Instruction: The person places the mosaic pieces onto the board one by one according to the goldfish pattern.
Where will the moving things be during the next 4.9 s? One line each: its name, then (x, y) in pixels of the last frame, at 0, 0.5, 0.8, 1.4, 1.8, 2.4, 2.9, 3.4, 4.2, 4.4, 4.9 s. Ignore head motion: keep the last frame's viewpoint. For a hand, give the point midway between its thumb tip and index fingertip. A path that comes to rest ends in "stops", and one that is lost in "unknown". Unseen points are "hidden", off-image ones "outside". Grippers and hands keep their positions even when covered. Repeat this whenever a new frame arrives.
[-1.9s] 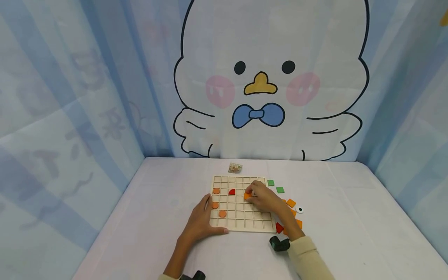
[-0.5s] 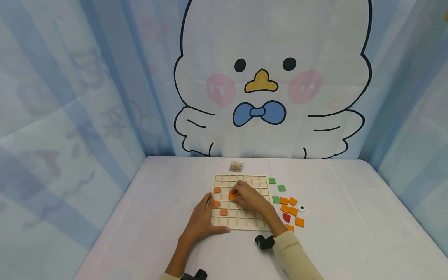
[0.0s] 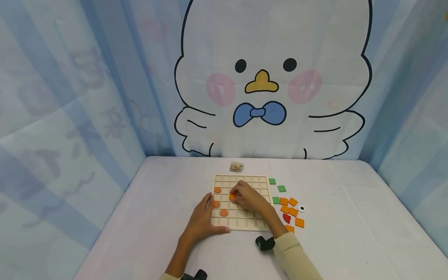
white round eye tile: (302, 208) (302, 208) (302, 208) (302, 208) (302, 208) (302, 204) (302, 202) (301, 202) (292, 200) (284, 201) (265, 204)
right hand: (233, 196) (241, 192) (254, 189) (289, 191) (299, 202) (301, 205) (302, 202) (301, 202) (291, 201) (284, 200) (265, 204)

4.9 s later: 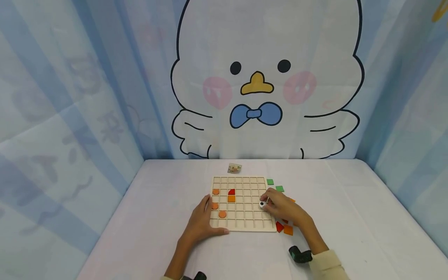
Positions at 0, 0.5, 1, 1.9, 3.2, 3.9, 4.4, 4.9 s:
white round eye tile: (262, 204) (241, 205) (234, 206) stops
right hand: (263, 204) (242, 204) (234, 205) (232, 205) (232, 205) (241, 201) (263, 199) (278, 206)

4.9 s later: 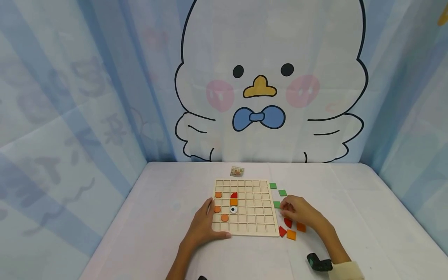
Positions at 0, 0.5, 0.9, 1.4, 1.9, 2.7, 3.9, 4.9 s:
red quarter-circle tile: (288, 222) (287, 221) (287, 220) (287, 219) (282, 216) (258, 215) (234, 217) (234, 217)
right hand: (281, 210) (287, 221) (286, 221) (287, 221) (281, 217) (258, 216) (235, 217) (235, 217)

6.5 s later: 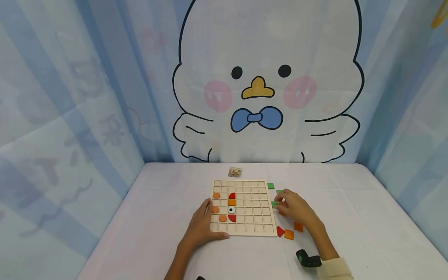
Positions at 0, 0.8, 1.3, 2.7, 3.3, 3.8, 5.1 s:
orange square tile: (283, 204) (283, 204) (282, 204) (261, 203) (245, 202) (239, 202) (240, 202)
right hand: (275, 204) (283, 205) (282, 205) (261, 202) (245, 202) (240, 202) (240, 202)

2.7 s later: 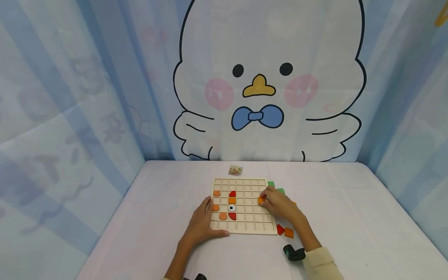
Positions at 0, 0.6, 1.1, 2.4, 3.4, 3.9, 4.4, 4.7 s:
orange square tile: (261, 201) (245, 201) (240, 201) stops
right hand: (261, 200) (245, 201) (241, 200) (240, 201) (257, 195) (279, 198) (283, 206) (281, 211)

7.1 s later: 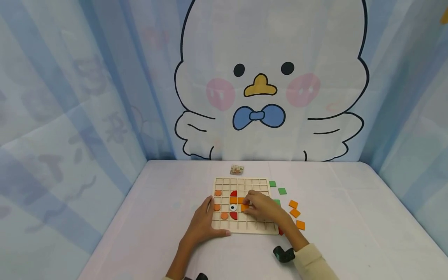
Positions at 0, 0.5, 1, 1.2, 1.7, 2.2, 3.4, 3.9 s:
right hand: (245, 207) (242, 207) (242, 207) (242, 208) (242, 207) (255, 202) (291, 204) (290, 204)

